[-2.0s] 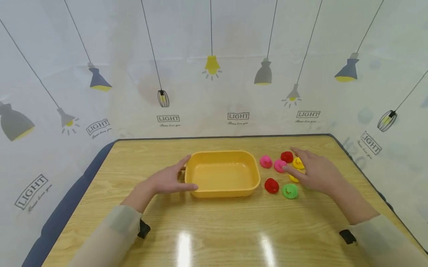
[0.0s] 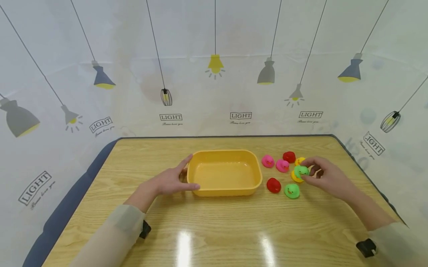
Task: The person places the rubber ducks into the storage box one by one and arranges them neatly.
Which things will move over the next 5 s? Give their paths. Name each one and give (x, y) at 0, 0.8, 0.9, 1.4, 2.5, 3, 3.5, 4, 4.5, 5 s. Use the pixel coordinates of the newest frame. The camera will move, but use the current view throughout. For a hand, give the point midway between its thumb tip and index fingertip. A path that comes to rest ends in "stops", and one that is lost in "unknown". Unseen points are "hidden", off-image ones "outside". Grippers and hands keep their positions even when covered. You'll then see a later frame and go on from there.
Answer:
green rubber duck: (301, 172) (242, 164) (234, 165) (212, 168) (201, 169) stops
right hand: (297, 170) (242, 163) (234, 164) (212, 166) (202, 166) (205, 164) (223, 163) (254, 170) (284, 179) (287, 187)

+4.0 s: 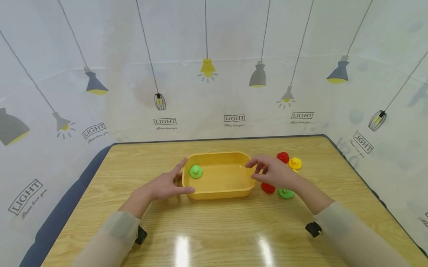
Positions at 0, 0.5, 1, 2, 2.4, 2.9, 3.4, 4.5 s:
green rubber duck: (286, 193) (286, 193) (285, 191) (285, 191) (285, 191) (271, 175) (236, 165) (210, 170)
right hand: (248, 171) (278, 180) (281, 187) (282, 189) (283, 188) (270, 175) (236, 165) (210, 168)

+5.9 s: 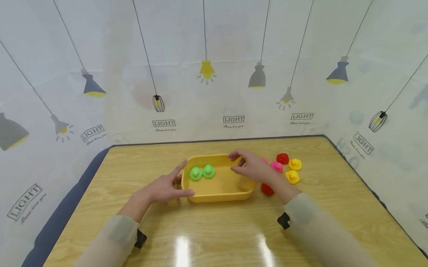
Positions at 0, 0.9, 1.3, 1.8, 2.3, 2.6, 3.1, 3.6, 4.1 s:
yellow rubber duck: (292, 177) (292, 177) (292, 177) (291, 177) (291, 177) (291, 178) (286, 175) (254, 170) (232, 165)
right hand: (229, 162) (287, 165) (290, 173) (288, 175) (287, 176) (287, 177) (282, 174) (254, 168) (233, 164)

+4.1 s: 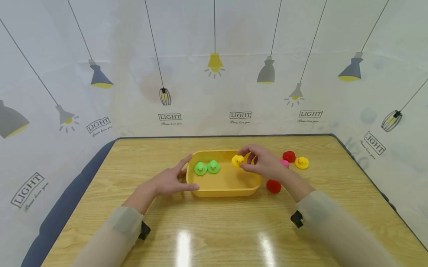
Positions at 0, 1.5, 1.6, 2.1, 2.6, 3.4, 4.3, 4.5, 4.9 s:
yellow rubber duck: (238, 161) (226, 167) stops
right hand: (238, 160) (227, 165) (227, 165) (227, 164) (228, 159) (278, 159) (303, 165) (301, 162) (297, 162)

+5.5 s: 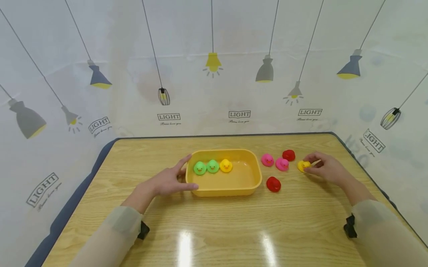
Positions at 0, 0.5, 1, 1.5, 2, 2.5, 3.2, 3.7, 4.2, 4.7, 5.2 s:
yellow rubber duck: (304, 166) (306, 169) (297, 163) (273, 157) (252, 157) (239, 161) (239, 164) stops
right hand: (299, 164) (302, 167) (293, 162) (271, 157) (252, 157) (239, 160) (238, 163) stops

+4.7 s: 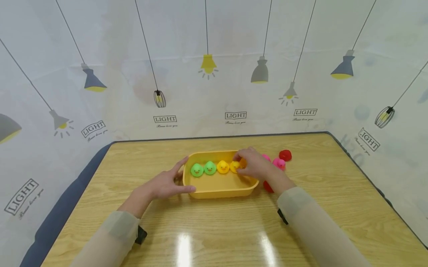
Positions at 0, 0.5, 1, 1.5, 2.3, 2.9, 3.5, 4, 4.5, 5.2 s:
red rubber duck: (267, 187) (267, 187) (267, 187) (267, 187) (267, 187) (270, 185) (271, 184) (271, 174) (250, 172) (220, 174)
right hand: (234, 165) (234, 165) (233, 165) (239, 158) (276, 172) (272, 183) (271, 182) (270, 173) (250, 172) (221, 173)

